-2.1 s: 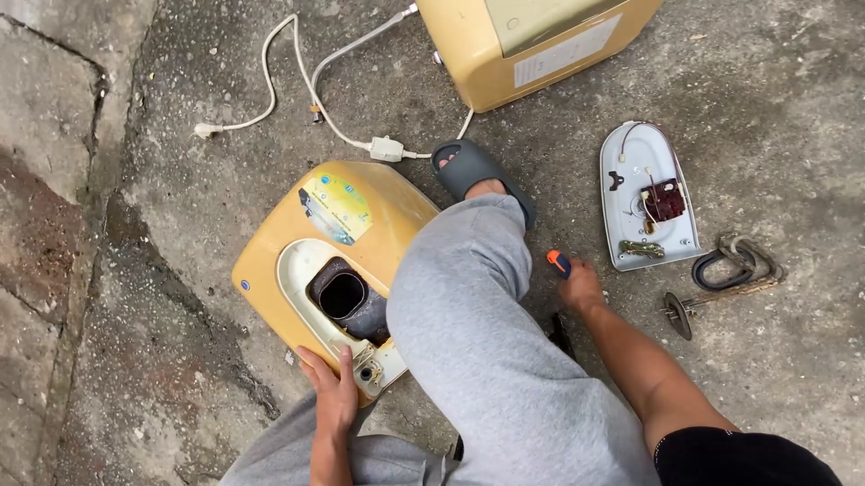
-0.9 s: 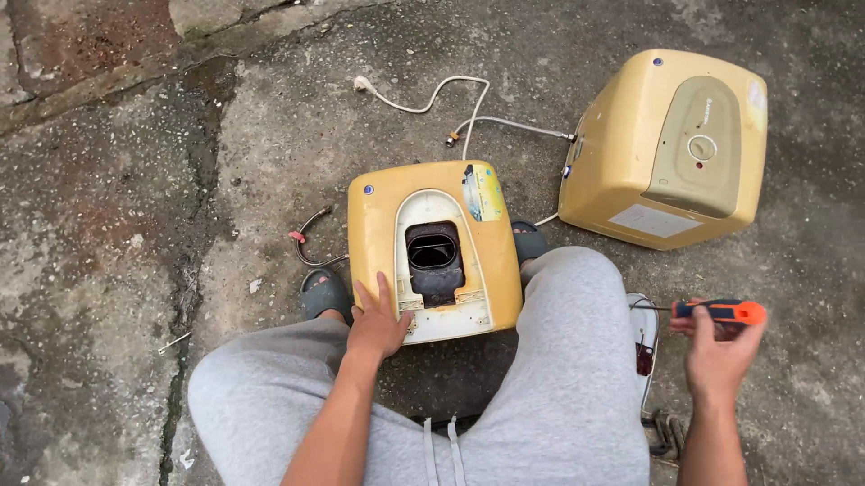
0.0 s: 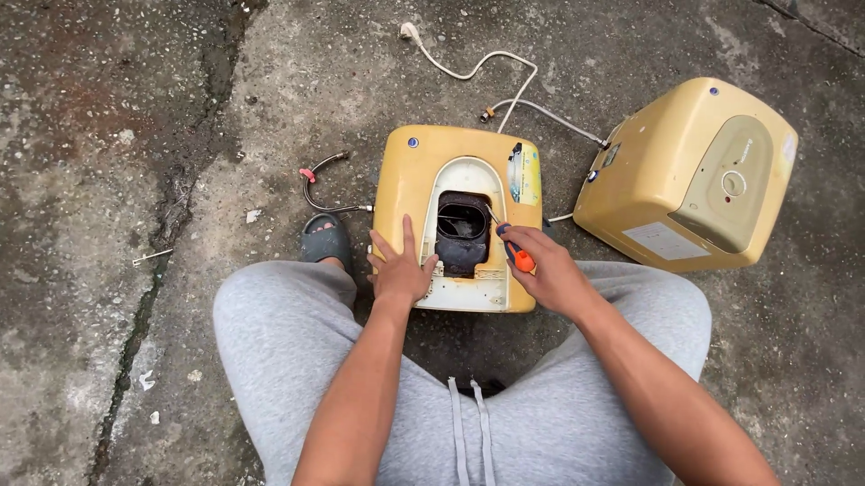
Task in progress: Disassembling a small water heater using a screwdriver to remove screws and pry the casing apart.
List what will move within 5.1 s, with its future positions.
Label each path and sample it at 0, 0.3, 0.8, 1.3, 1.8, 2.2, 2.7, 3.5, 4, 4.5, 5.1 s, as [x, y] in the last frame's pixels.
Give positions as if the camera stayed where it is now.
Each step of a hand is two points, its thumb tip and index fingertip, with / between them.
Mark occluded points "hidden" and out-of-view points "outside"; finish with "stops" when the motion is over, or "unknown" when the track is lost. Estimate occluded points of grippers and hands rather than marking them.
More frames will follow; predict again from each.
orange and blue screwdriver: [515, 251] [506, 244] [478, 245] [464, 245] [468, 244] [472, 243] [476, 242] [521, 235] [538, 221] [527, 208] [519, 247]
left hand: [435, 254]/[404, 219] [437, 256]/[408, 219] [439, 257]/[412, 218] [437, 253]/[408, 215] [435, 255]/[409, 216] [434, 253]/[408, 215] [435, 254]/[406, 215] [433, 235]/[404, 211] [428, 253]/[398, 226] [426, 265]/[395, 237] [427, 252]/[400, 223]
right hand: [512, 266]/[502, 238] [510, 262]/[495, 231] [491, 265]/[468, 245] [477, 265]/[458, 247] [483, 263]/[466, 245] [486, 263]/[467, 247] [494, 262]/[472, 244] [516, 249]/[509, 229] [539, 236]/[530, 214] [529, 222]/[523, 204] [518, 259]/[514, 242]

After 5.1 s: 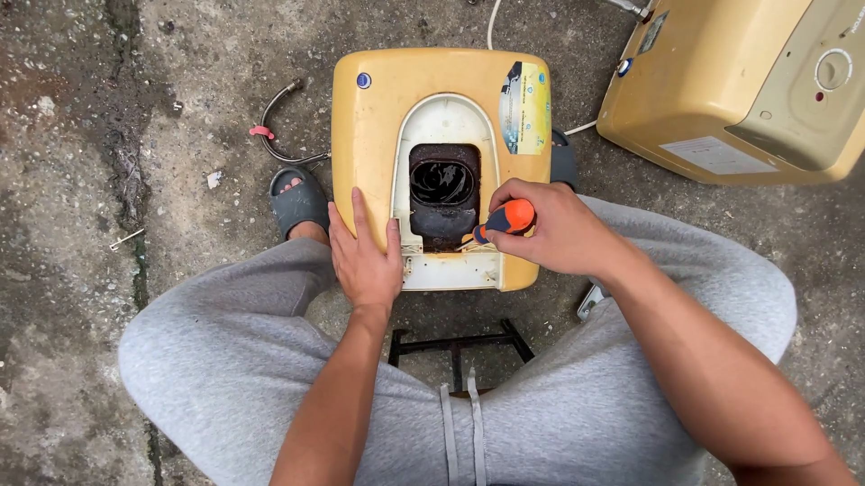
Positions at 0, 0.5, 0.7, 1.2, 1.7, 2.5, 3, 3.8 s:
orange and blue screwdriver: [500, 223] [485, 216] [478, 215] [487, 213] [487, 212] [485, 212] [484, 215] [471, 217]
right hand: [499, 240]/[494, 215] [484, 236]/[479, 211] [481, 233]/[474, 209] [485, 231]/[482, 207] [487, 230]/[481, 205] [485, 230]/[479, 207] [480, 232]/[478, 211] [474, 239]/[464, 215]

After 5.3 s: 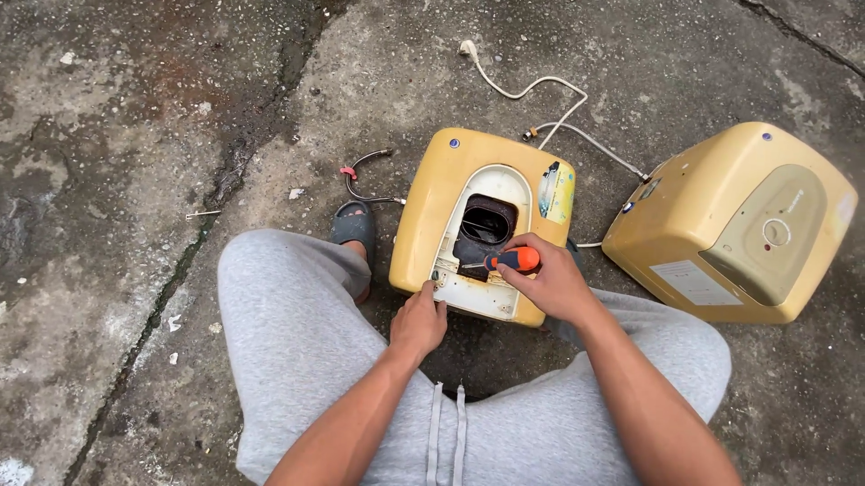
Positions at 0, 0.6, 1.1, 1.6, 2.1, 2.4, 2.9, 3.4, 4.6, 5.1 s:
orange and blue screwdriver: [506, 261] [505, 281] [484, 293] [462, 310] [456, 307] [458, 293] [452, 286] [443, 297] [412, 332] [417, 338]
left hand: [439, 305]/[430, 288] [430, 292]/[426, 270] [420, 283]/[411, 257] [420, 287]/[410, 260] [410, 293]/[409, 262] [405, 300]/[411, 261] [410, 300]/[415, 260] [437, 226]/[446, 208] [438, 314]/[445, 311] [447, 319]/[454, 315]
right hand: [505, 274]/[509, 251] [503, 294]/[506, 270] [484, 306]/[483, 282] [464, 324]/[457, 305] [449, 314]/[448, 295] [453, 299]/[452, 282] [445, 293]/[444, 277] [432, 309]/[434, 290] [412, 335]/[416, 334] [418, 335]/[420, 336]

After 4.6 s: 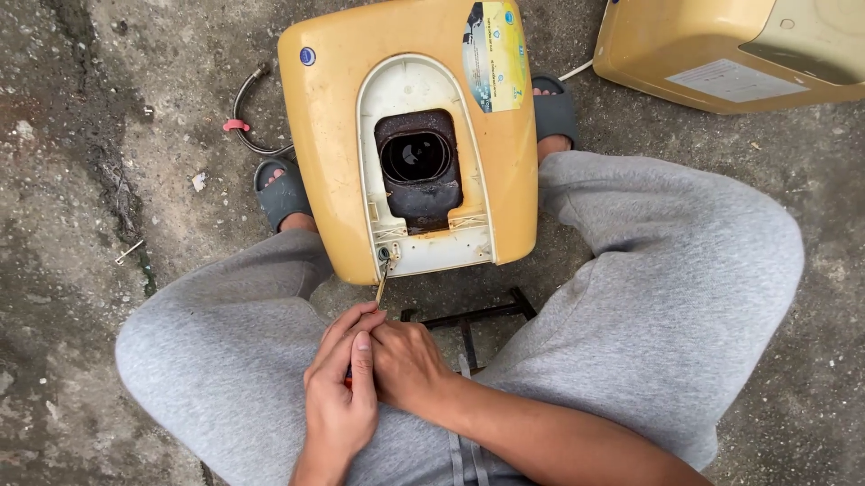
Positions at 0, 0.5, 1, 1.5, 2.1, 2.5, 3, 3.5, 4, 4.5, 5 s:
orange and blue screwdriver: [361, 348] [370, 352] [372, 361] [364, 354] [374, 307] [378, 347] [403, 310] [403, 300] [389, 308] [404, 293] [404, 264]
left hand: [369, 341]/[383, 322] [385, 339]/[397, 320] [403, 360]/[402, 327] [379, 361]/[389, 332] [369, 363]/[383, 330] [347, 275]/[384, 267] [364, 238]/[386, 224] [370, 221]/[392, 211] [334, 239]/[366, 225] [350, 227]/[383, 222] [352, 210]/[388, 207]
right hand: [363, 352]/[365, 349] [370, 347]/[373, 347] [365, 370]/[369, 358] [363, 363]/[370, 359] [361, 361]/[360, 351] [391, 370]/[358, 359] [408, 355]/[376, 342] [406, 356]/[371, 340] [410, 348]/[411, 283] [416, 287]/[394, 286] [410, 272]/[398, 270]

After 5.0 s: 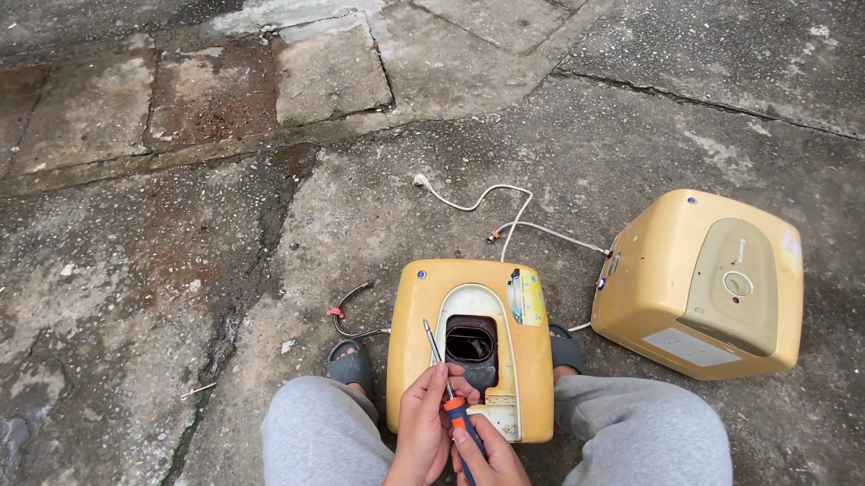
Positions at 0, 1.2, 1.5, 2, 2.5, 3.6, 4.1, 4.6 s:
orange and blue screwdriver: [461, 421] [541, 365] [530, 370] [525, 381] [522, 389] [536, 392] [494, 406] [471, 418]
left hand: [440, 368]/[461, 372] [460, 370]/[459, 364] [467, 377]/[468, 375] [474, 388]/[471, 389] [476, 395]/[473, 395] [469, 402]/[474, 401] [429, 376]/[435, 364] [431, 369]/[438, 362]
right hand: [461, 433]/[451, 434] [545, 385]/[540, 362] [536, 390]/[527, 365] [530, 398]/[520, 377] [525, 405]/[518, 386] [540, 406]/[535, 392] [503, 406]/[502, 392] [475, 428]/[475, 404]

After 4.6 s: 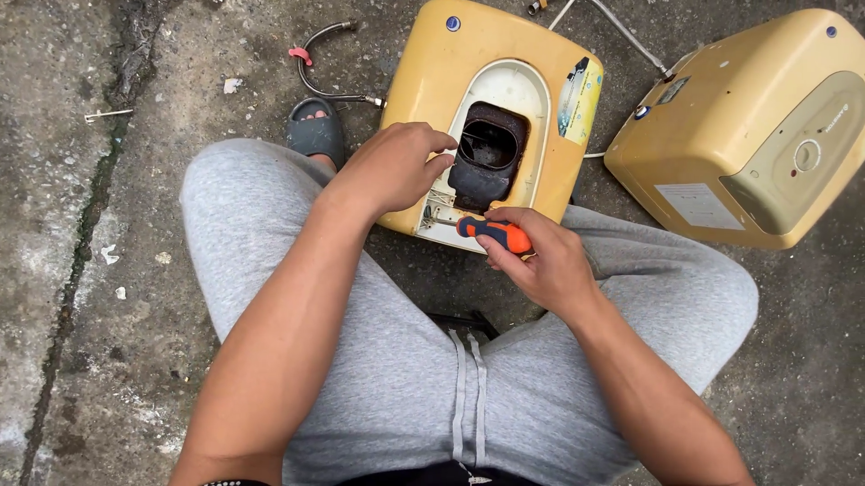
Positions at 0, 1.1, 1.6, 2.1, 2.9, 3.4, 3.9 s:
orange and blue screwdriver: [484, 231] [476, 241] [465, 229] [476, 237] [458, 183] [462, 246] [456, 248]
left hand: [442, 160]/[448, 154] [416, 186]/[407, 187] [423, 174]/[413, 184] [427, 180]/[422, 186] [427, 178]/[423, 186] [427, 177]/[421, 185] [421, 174]/[415, 184]
right hand: [486, 243]/[494, 215] [476, 242]/[487, 227] [437, 226]/[440, 222] [463, 220]/[466, 225] [438, 188]/[440, 190] [444, 234]/[445, 241] [435, 236]/[440, 243]

